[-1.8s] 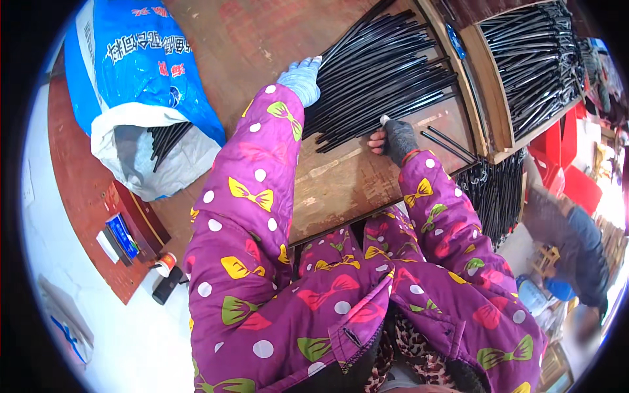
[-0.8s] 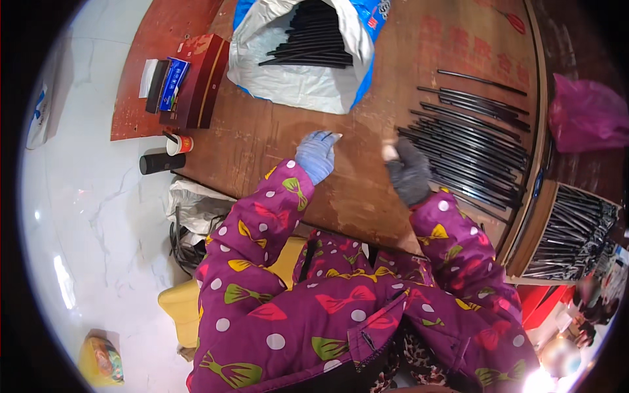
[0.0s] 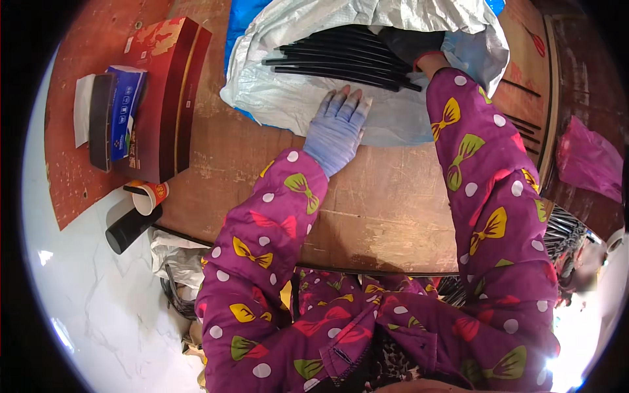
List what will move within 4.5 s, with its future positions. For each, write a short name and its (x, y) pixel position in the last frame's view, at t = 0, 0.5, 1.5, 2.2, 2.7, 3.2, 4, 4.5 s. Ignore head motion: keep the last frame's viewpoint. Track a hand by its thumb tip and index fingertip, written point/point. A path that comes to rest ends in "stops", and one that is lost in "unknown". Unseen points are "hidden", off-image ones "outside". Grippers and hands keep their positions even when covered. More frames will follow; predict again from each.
pile of glossy black rods: (524, 133) (524, 133) (524, 133) (524, 133) (524, 133) (515, 183) (479, 189) (479, 189)
pile of matte black tubes: (344, 57) (347, 96) (338, 155) (340, 155) (343, 156) (347, 157) (327, 152) (334, 161)
left hand: (362, 129)/(370, 96) (353, 134)/(352, 70) (356, 219)/(343, 167) (355, 221)/(347, 172) unknown
right hand: (374, 25)/(388, 15) (349, 75)/(353, 59) (411, 203)/(414, 188) (476, 29)/(474, 26) (473, 86)/(469, 80) (481, 135)/(479, 125) (393, 229)/(395, 217) (386, 225)/(393, 215)

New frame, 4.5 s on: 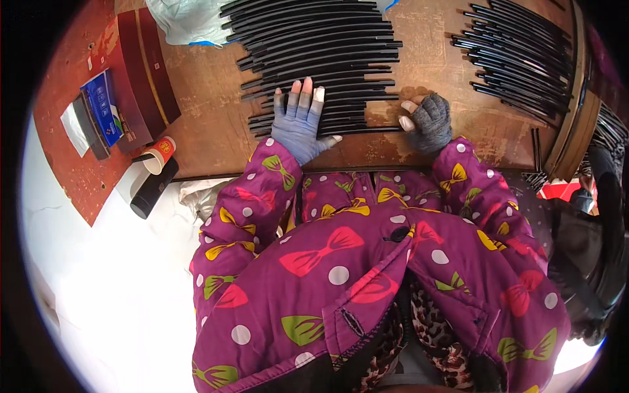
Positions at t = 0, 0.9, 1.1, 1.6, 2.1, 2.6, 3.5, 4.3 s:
pile of matte black tubes: (316, 61) (320, 60) (327, 58) (330, 60) (326, 64) (328, 62) stops
left hand: (337, 140)/(321, 89) (324, 108)/(323, 90) (330, 108)/(334, 93) (337, 124)/(337, 110) (332, 118)/(330, 103) (352, 103)/(357, 83) (337, 84)/(347, 62) (350, 86)/(356, 64)

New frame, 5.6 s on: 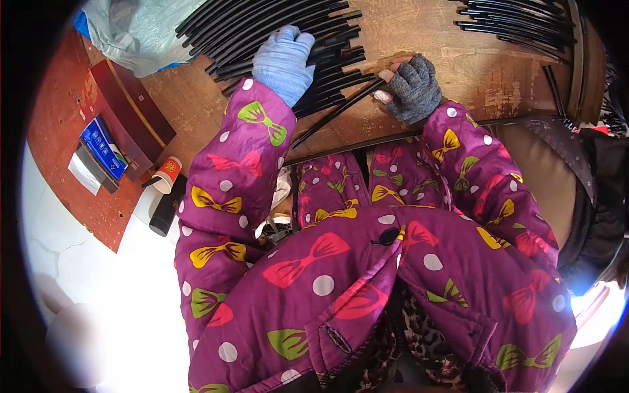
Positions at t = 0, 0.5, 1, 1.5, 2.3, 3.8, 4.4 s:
pile of matte black tubes: (280, 47) (279, 46) (277, 46) (276, 46) (305, 66) (312, 61) (316, 71)
small bunch of black tubes: (329, 39) (328, 34) (327, 36) (318, 34) (234, 61) hidden hidden
left hand: (309, 65)/(308, 36) (308, 64)/(310, 34) (308, 60)/(309, 34) (301, 54)/(304, 24) (255, 72)/(240, 58) (304, 45)/(304, 29) (309, 51)/(306, 35)
right hand: (382, 93)/(385, 74) (382, 93)/(384, 73) (382, 93)/(383, 74) (384, 90)/(385, 72) (400, 86)/(407, 75) (404, 46)/(404, 30) (405, 48)/(406, 32)

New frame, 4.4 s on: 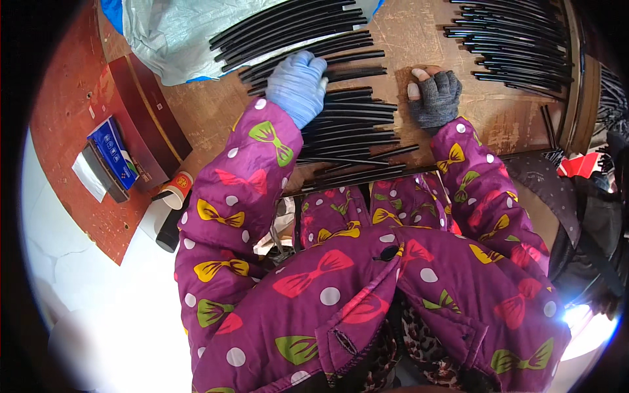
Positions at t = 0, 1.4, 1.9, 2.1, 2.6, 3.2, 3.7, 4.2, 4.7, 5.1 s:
small bunch of black tubes: hidden (316, 76) (301, 32) (303, 40) (288, 20) (296, 30) (289, 38) (294, 32) (276, 30) (291, 33)
left hand: (324, 82)/(321, 65) (299, 78)/(300, 52) (295, 49)/(288, 26) (295, 56)/(289, 32) (283, 29)/(273, 13) (291, 46)/(281, 28) (288, 49)/(278, 31) (282, 55)/(279, 35) (273, 38)/(265, 22) (289, 42)/(283, 25)

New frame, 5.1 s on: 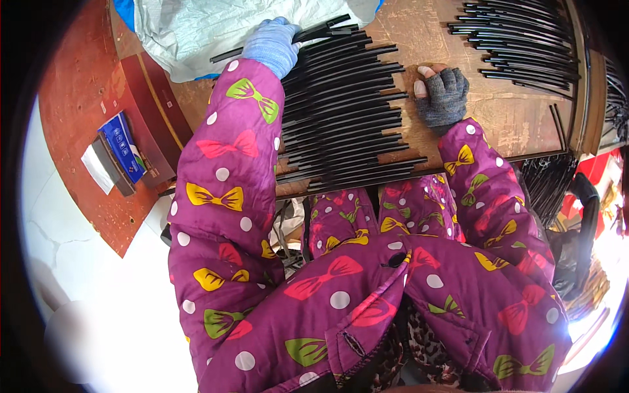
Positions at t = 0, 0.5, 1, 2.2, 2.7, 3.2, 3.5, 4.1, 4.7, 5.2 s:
pile of matte black tubes: (336, 112) (336, 112) (335, 117) (327, 83) (321, 85) (296, 90) stops
small bunch of black tubes: (300, 35) (254, 63) hidden hidden hidden hidden hidden hidden hidden hidden
matte black tube: hidden hidden hidden hidden hidden hidden hidden (286, 164) (294, 151) (293, 148)
glossy black rod: hidden hidden hidden hidden hidden (538, 87) (542, 94) (468, 96) (399, 109) (397, 106)
left hand: (298, 44)/(292, 28) (245, 43)/(244, 22) (354, 184)/(363, 148) (318, 119)/(341, 82) (332, 146)/(337, 103) (323, 136)/(323, 116) (326, 138)/(326, 122) (331, 161)/(332, 143) (319, 151)/(322, 131) (311, 145)/(307, 130)
right hand: (421, 83)/(423, 69) (329, 91)/(318, 27) (349, 73)/(328, 48) (379, 123)/(388, 99) (370, 134)/(364, 99) (495, 107)/(497, 88) (526, 106)/(529, 89) (492, 105)/(483, 85) (441, 120)/(416, 97) (444, 114)/(420, 93)

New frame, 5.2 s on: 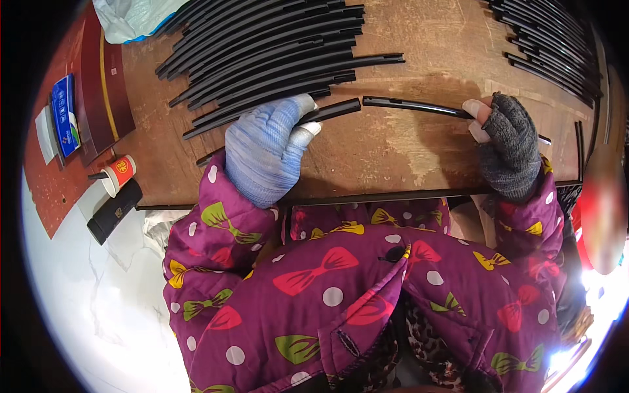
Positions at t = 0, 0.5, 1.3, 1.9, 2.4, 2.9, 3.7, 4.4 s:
matte black tube: (285, 126) (299, 117) (376, 112) (416, 88) (443, 98) (489, 100) (558, 117) (488, 121)
glossy black rod: (457, 113) (463, 110) (453, 114) (289, 123) (321, 122) (359, 123) (446, 111) (348, 126)
matte black tube: (251, 112) (251, 112) (251, 112) (251, 112) (251, 112) (251, 112) (251, 112) (295, 88)
glossy black rod: hidden hidden hidden hidden (575, 69) (575, 69) (575, 69) (524, 72)
left hand: (311, 125)/(308, 103) (332, 121)/(332, 108) (344, 130)/(341, 114) (267, 124)/(266, 113) (272, 130)/(272, 122) (286, 135)/(288, 124) (278, 137)/(280, 128) (277, 100)/(273, 77)
right hand: (478, 126)/(471, 102) (426, 119)/(420, 98) (480, 117)/(463, 101) (512, 98)/(497, 89) (533, 110)/(522, 102) (562, 122)/(554, 114) (575, 111)/(580, 106) (540, 87)/(542, 69)

